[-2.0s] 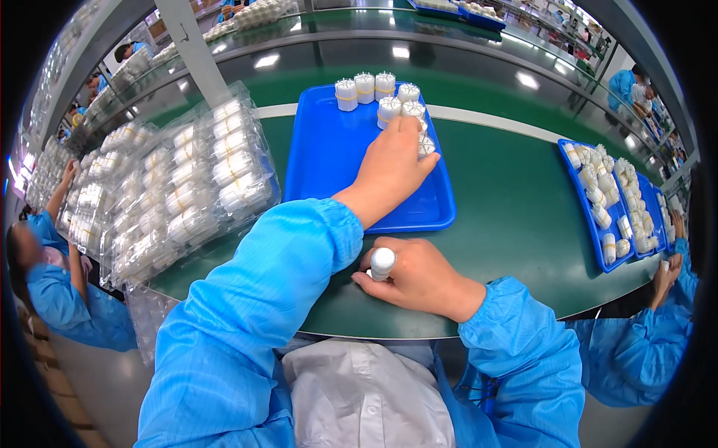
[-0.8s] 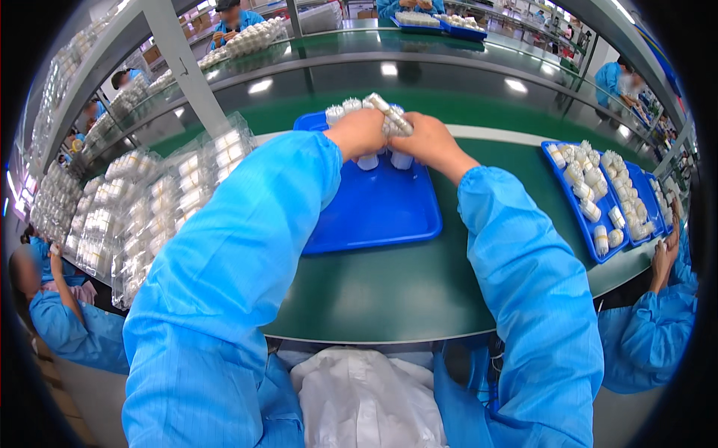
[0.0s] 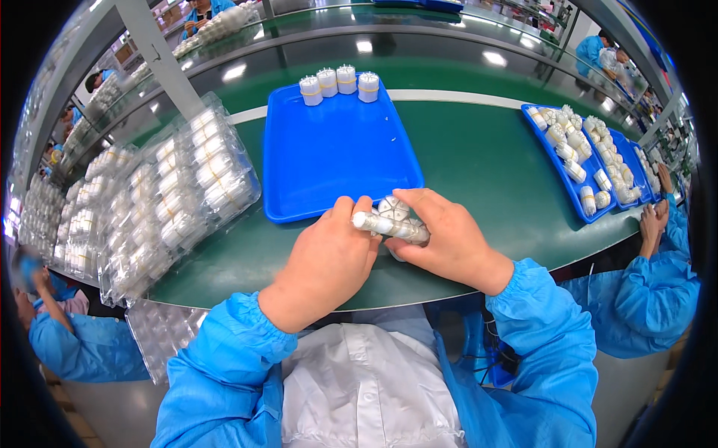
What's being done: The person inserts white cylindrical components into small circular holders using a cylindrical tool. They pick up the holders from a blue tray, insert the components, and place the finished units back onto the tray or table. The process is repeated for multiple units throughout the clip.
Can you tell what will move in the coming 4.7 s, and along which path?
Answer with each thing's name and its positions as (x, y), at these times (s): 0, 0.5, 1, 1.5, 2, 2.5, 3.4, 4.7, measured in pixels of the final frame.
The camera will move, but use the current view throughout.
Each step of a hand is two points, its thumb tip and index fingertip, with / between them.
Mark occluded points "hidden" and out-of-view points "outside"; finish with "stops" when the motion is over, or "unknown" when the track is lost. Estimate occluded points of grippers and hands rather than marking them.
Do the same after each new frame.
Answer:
tape-wrapped hand tool: (389, 226) (396, 60) (349, 69) (355, 65) (436, 189) (427, 112) (562, 81) hidden
blue plastic tray: (339, 150) (339, 150) (339, 150) (339, 150) (339, 150) (342, 143) (469, 77) hidden
white rubber-banded bundle: (311, 91) (311, 91) (323, 101) (331, 100) (331, 237) (272, 286) hidden hidden
white rubber-banded bundle: (328, 82) (328, 82) (317, 110) (304, 149) (286, 214) hidden hidden hidden
white rubber-banded bundle: (347, 78) (347, 78) (346, 109) (346, 152) (347, 223) (294, 248) (306, 251) (311, 252)
white rubber-banded bundle: (368, 86) (368, 86) (367, 95) (369, 93) (437, 207) (430, 208) stops
white rubber-banded bundle: (349, 189) (352, 252) stops
left hand: (375, 242)/(373, 213) (330, 74)/(324, 55) (356, 93)/(352, 66) (355, 78)/(357, 65) (297, 250)/(327, 193) (276, 273)/(275, 225) (307, 274)/(300, 232) (302, 268)/(300, 235)
right hand: (394, 244)/(399, 192) (399, 89)/(405, 69) (357, 92)/(364, 71) (360, 87)/(369, 64) (433, 215)/(439, 188) (417, 134)/(430, 144) (547, 101)/(538, 101) unknown

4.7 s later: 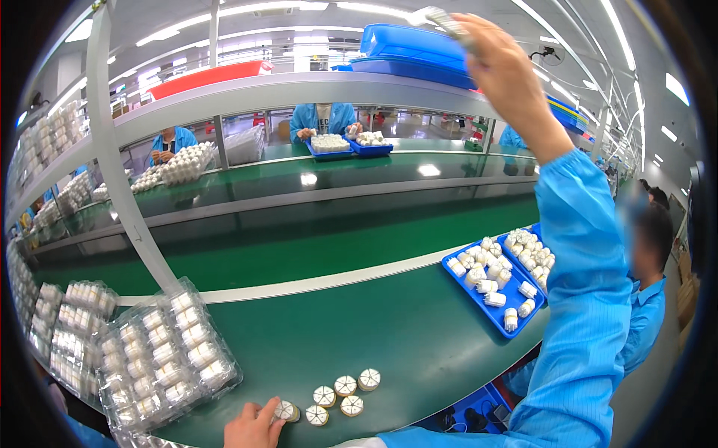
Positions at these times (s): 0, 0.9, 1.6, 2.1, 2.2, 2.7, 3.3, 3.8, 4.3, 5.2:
tape-wrapped hand tool: (451, 28) (434, 95) (378, 396) (359, 397) (355, 396) (399, 345) (453, 303) (392, 339) (332, 345) (377, 415)
blue tray filled with white bundles: (495, 283) (495, 283) (495, 283) (495, 283) (495, 283) (495, 283) (484, 277) (387, 290) (317, 298) (314, 309)
white rubber-banded bundle: hidden hidden (280, 426) (291, 404) (292, 400) (284, 401) (289, 402) (289, 402) (289, 402) (289, 416)
white rubber-banded bundle: hidden hidden (279, 408) (290, 383) (284, 373) (277, 373) stops
white rubber-banded bundle: (286, 411) (282, 412) (297, 397) (307, 374) (306, 365) stops
white rubber-banded bundle: (316, 416) (316, 416) (316, 416) (313, 398) (309, 393) stops
white rubber-banded bundle: (324, 396) (324, 396) (324, 396) (325, 382) (322, 377) stops
white rubber-banded bundle: (351, 405) (351, 405) (351, 405) (338, 400) (336, 398) stops
left hand: (282, 422)/(276, 400) (284, 426)/(274, 399) (303, 438)/(275, 394) (316, 414)/(295, 376) (314, 410)/(298, 374) (303, 413)/(276, 371) (303, 414)/(281, 368) (311, 413)/(287, 370) (317, 412)/(294, 371) (311, 427)/(289, 404)
right hand: (470, 47)/(457, 19) (429, 118)/(421, 106) (375, 411)/(374, 362) (356, 405)/(355, 364) (353, 403)/(352, 363) (398, 352)/(399, 328) (472, 307)/(471, 304) (410, 328)/(408, 325) (347, 337)/(334, 330) (348, 423)/(356, 414)

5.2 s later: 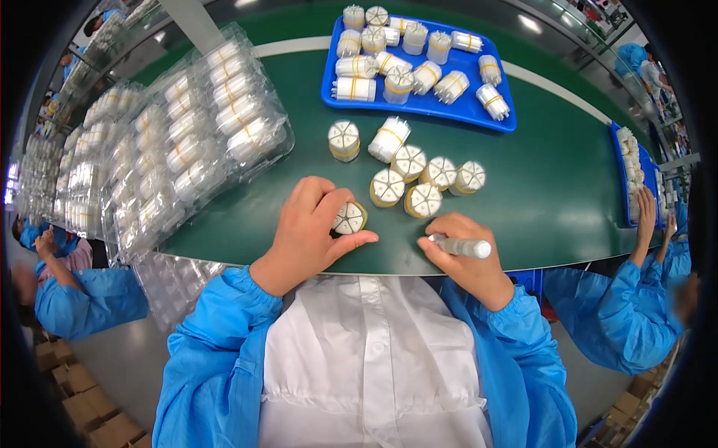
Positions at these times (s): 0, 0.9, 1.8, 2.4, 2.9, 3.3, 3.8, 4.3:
tape-wrapped hand tool: (460, 246) (449, 286) (467, 269) (468, 268) (462, 266) (456, 264) (472, 261) (460, 272)
white rubber-banded bundle: (349, 218) (383, 258) (382, 251) (382, 250) (384, 249) (385, 250) (311, 210) (239, 123)
left hand: (370, 240)/(350, 199) (385, 273)/(389, 235) (385, 267)/(392, 230) (385, 267)/(392, 229) (385, 269)/(389, 226) (390, 272)/(392, 223) (326, 227)/(307, 192) (238, 143)/(232, 106)
right hand: (420, 247)/(433, 235) (398, 256)/(405, 253) (406, 249)/(414, 245) (408, 247)/(415, 244) (404, 247)/(410, 244) (402, 245)/(408, 241) (425, 245)/(426, 242) (414, 254)/(417, 251)

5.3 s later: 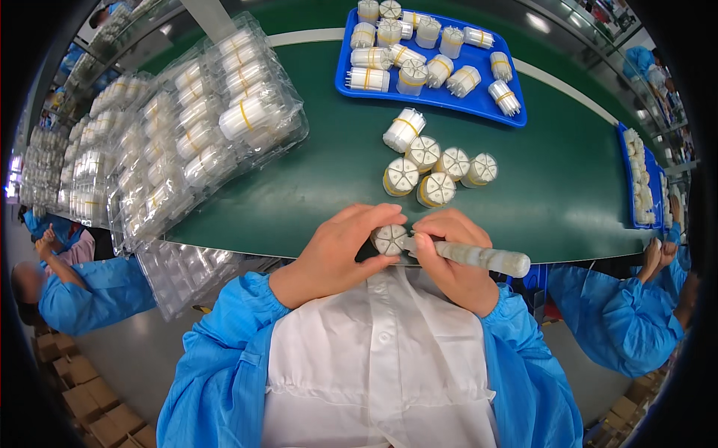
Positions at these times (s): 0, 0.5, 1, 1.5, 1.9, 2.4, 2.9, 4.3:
tape-wrapped hand tool: (471, 255) (457, 264) (466, 251) (470, 250) (477, 255) (468, 250) (466, 245) (456, 257)
white rubber-banded bundle: (390, 240) (388, 236) (393, 236) (394, 237) (393, 234) (393, 236) (394, 234) (184, 150)
left hand: (390, 261)/(395, 202) (393, 257)/(393, 209) (395, 258)/(403, 213) (393, 257)/(402, 214) (389, 251)/(399, 213) (388, 248)/(395, 206) (392, 254)/(397, 208) (203, 172)/(199, 137)
right hand: (412, 239)/(421, 233) (403, 238)/(411, 234) (409, 234)/(416, 229) (413, 232)/(421, 230) (417, 235)/(424, 231) (410, 234)/(417, 230) (413, 229)/(420, 225) (406, 249)/(411, 246)

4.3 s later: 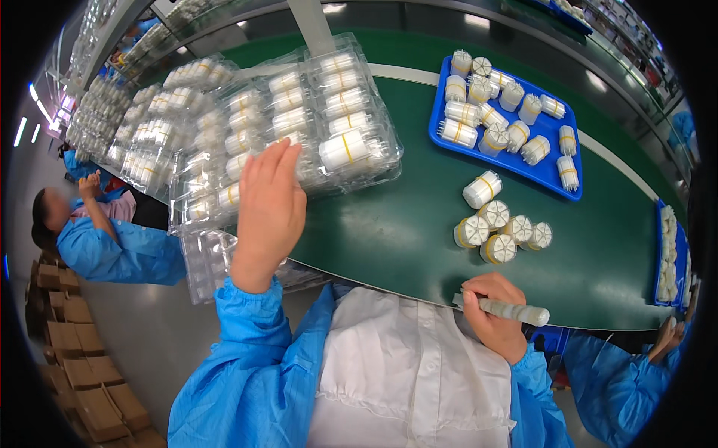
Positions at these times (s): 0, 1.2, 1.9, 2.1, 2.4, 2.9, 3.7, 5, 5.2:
tape-wrapped hand tool: (503, 309) (511, 316) (523, 308) (522, 305) (518, 305) (518, 306) (533, 311) (518, 315) (525, 318)
white rubber-banded bundle: (471, 232) (458, 285) (461, 284) (461, 282) (461, 281) (462, 281) (440, 260) (228, 187) (228, 187)
left hand: (293, 180)/(296, 146) (457, 303)/(467, 269) (454, 297)/(472, 266) (455, 299)/(474, 264) (454, 294)/(470, 259) (454, 297)/(473, 258) (437, 274)/(443, 238) (457, 207)/(462, 185) (470, 197)/(469, 174)
right hand: (462, 294)/(468, 293) (474, 286)/(481, 288) (481, 282)/(487, 282) (482, 280)/(488, 279) (479, 281)/(485, 280) (478, 281)/(486, 281) (493, 279)/(495, 280) (480, 290)/(483, 287) (487, 294)/(491, 290)

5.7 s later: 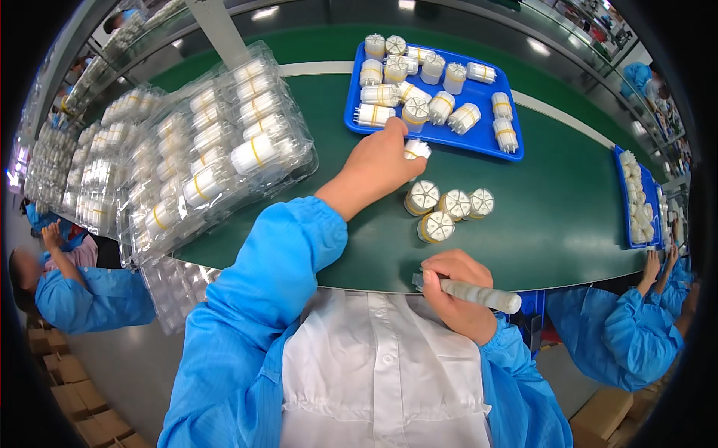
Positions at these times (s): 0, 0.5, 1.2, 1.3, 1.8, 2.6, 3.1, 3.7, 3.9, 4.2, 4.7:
tape-wrapped hand tool: (468, 292) (480, 287) (473, 282) (469, 281) (471, 281) (471, 282) (475, 276) (484, 284) (475, 284) (478, 292) (504, 290)
white rubber-banded bundle: (414, 152) (400, 274) (403, 266) (404, 268) (403, 267) (408, 264) (409, 264) (140, 235) (137, 249) (133, 238) (133, 238)
left hand: (420, 163)/(398, 136) (399, 290)/(407, 255) (400, 285)/(413, 248) (402, 285)/(414, 249) (401, 284)/(413, 242) (402, 277)/(412, 237) (403, 281)/(415, 238) (169, 244)/(135, 218) (131, 252)/(117, 227) (125, 242)/(123, 217) (438, 258)/(443, 220)
right hand: (422, 273)/(428, 273) (427, 265)/(434, 263) (425, 264)/(431, 262) (421, 263)/(427, 261) (424, 263)/(430, 262) (426, 260)/(432, 260) (427, 259)/(433, 258) (445, 272)/(444, 266) (433, 274)/(433, 267) (433, 276)/(431, 269) (460, 263)/(465, 262)

